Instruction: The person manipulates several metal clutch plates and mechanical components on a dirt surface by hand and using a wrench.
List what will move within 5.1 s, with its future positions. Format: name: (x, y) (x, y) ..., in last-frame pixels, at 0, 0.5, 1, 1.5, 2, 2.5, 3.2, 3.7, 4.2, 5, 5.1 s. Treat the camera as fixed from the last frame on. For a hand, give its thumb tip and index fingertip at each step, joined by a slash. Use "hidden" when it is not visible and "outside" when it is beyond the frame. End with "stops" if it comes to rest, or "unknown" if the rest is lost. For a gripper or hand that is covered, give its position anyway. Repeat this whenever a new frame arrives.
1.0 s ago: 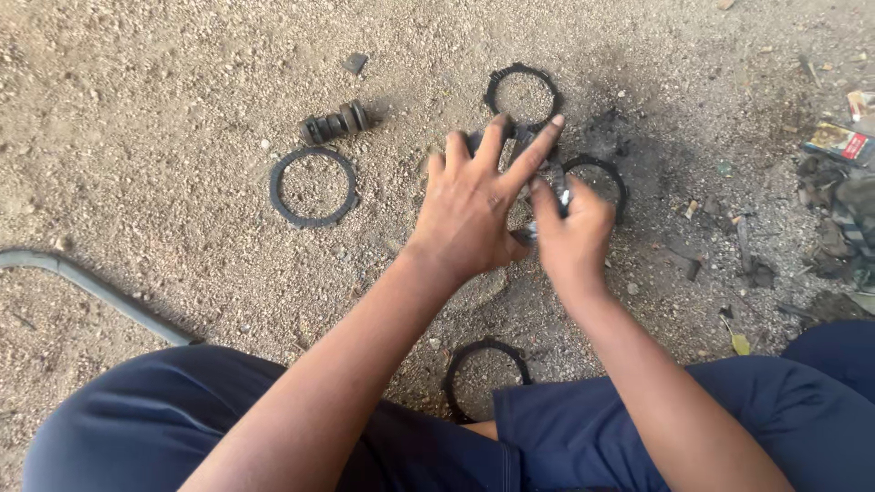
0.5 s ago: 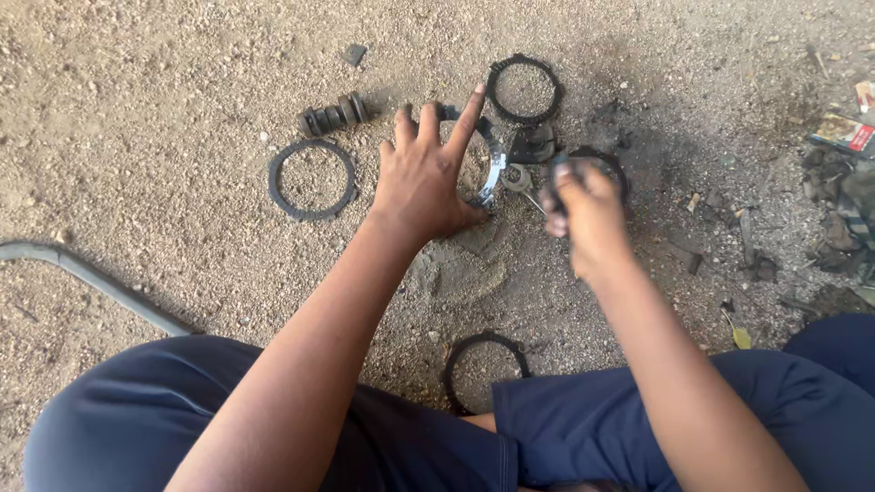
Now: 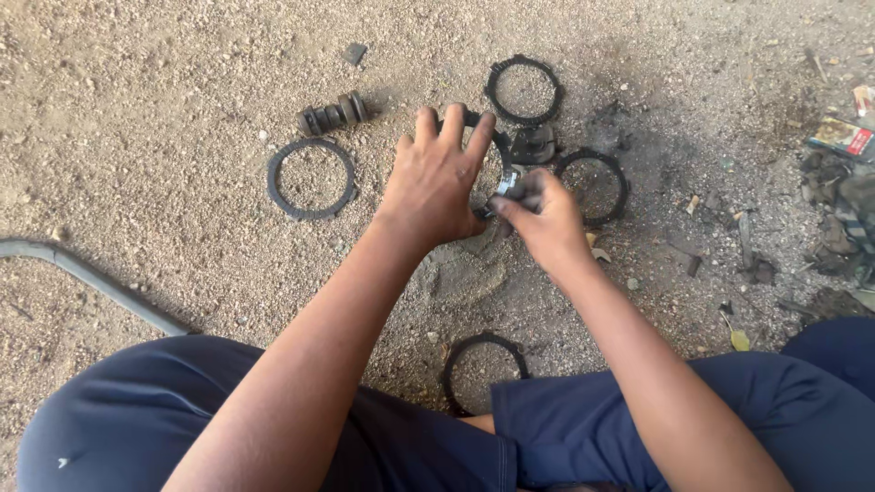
clutch plate with shiny scraped section: (461, 168) (462, 174) (459, 169) (454, 169) (454, 172) (449, 183) (452, 184) (454, 167) (453, 141) (470, 146) (469, 146)
small dark blue scraper: (517, 200) (524, 197) (524, 181) (501, 206) (502, 212) (518, 194) (494, 211) (586, 165) (550, 172) (548, 161) (548, 163)
left hand: (475, 225)/(484, 113) (477, 225)/(492, 119) (472, 225)/(477, 117) (470, 226)/(477, 116) (470, 228)/(493, 108) (460, 239)/(481, 139) (461, 227)/(481, 132) (462, 213)/(471, 103) (469, 219)/(488, 79) (458, 205)/(536, 114) (451, 194)/(538, 114)
right hand: (497, 202)/(512, 191) (497, 203)/(514, 203) (504, 179)/(524, 182) (484, 209)/(507, 213) (484, 215)/(500, 224) (499, 196)/(516, 200) (478, 220)/(494, 213) (560, 156)/(580, 166) (557, 155)/(558, 168) (530, 166)/(531, 167) (529, 169)/(531, 170)

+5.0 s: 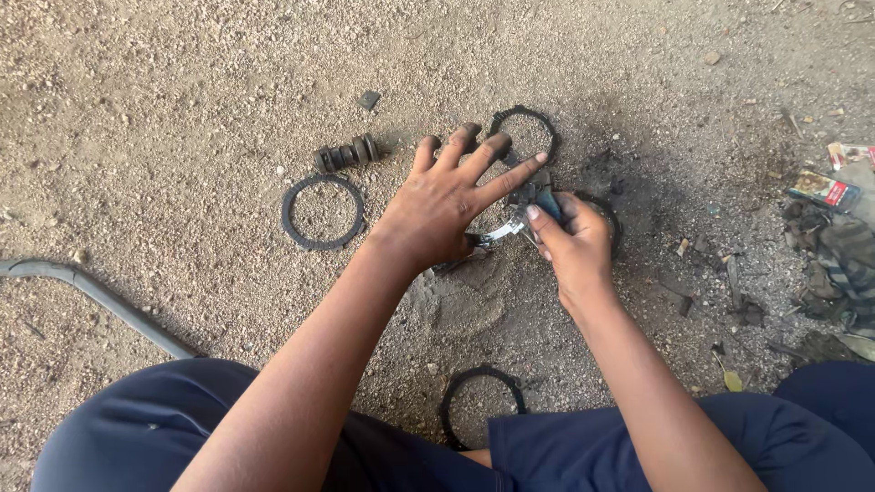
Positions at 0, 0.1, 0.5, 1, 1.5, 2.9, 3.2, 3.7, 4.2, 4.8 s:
clutch plate with shiny scraped section: (477, 190) (476, 191) (447, 217) (426, 234) (426, 232) (427, 238) stops
small dark blue scraper: (548, 206) (549, 208) (542, 216) (494, 248) (480, 244) (481, 245) (482, 235) (489, 311) stops
left hand: (463, 243)/(538, 165) (458, 232)/(540, 166) (441, 260)/(500, 179) (425, 290)/(470, 213) (422, 279)/(473, 218) (428, 285)/(475, 222) (428, 286)/(475, 223) (427, 284)/(478, 221) (427, 283)/(476, 220) (436, 292)/(475, 218)
right hand: (531, 210)/(533, 211) (531, 213)/(533, 214) (527, 218)/(532, 214) (485, 251)/(489, 237) (475, 247)/(476, 238) (475, 251)/(480, 244) (469, 243)/(472, 234) (543, 290)/(553, 268) (558, 281)/(577, 268) (546, 266)/(567, 255)

